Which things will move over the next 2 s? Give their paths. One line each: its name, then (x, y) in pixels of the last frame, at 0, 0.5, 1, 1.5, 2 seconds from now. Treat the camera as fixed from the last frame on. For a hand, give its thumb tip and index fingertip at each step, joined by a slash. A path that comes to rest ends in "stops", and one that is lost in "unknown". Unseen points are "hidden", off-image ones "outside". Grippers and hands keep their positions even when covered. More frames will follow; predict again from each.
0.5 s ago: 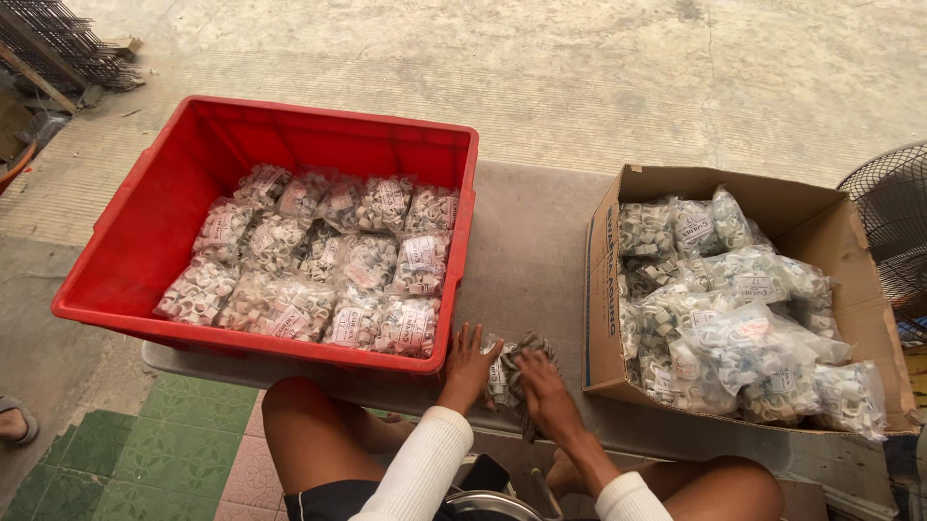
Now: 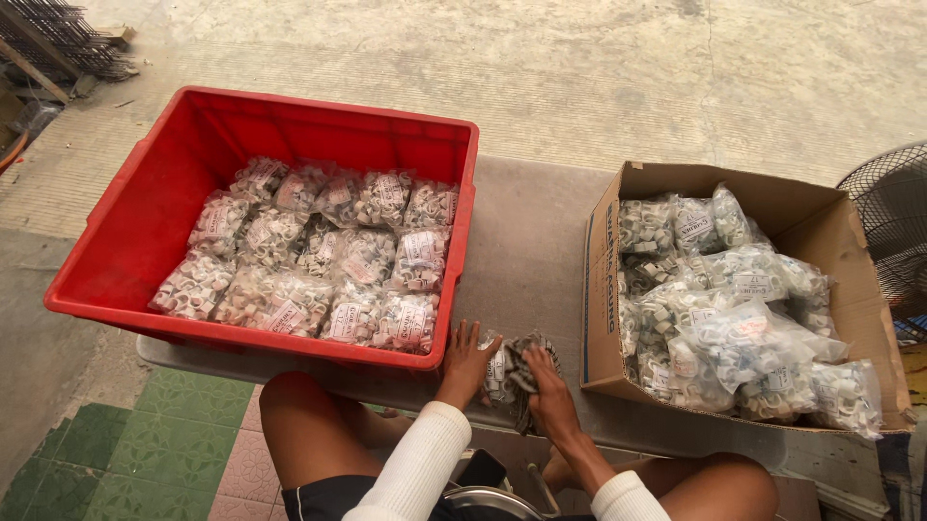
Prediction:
left hand: (484, 406)/(501, 336) (484, 389)/(503, 339) (486, 382)/(503, 339) (482, 363)/(503, 340) (486, 405)/(503, 337)
right hand: (543, 398)/(526, 349) (539, 406)/(508, 360) (522, 433)/(480, 394) (534, 406)/(501, 363) (539, 387)/(535, 348)

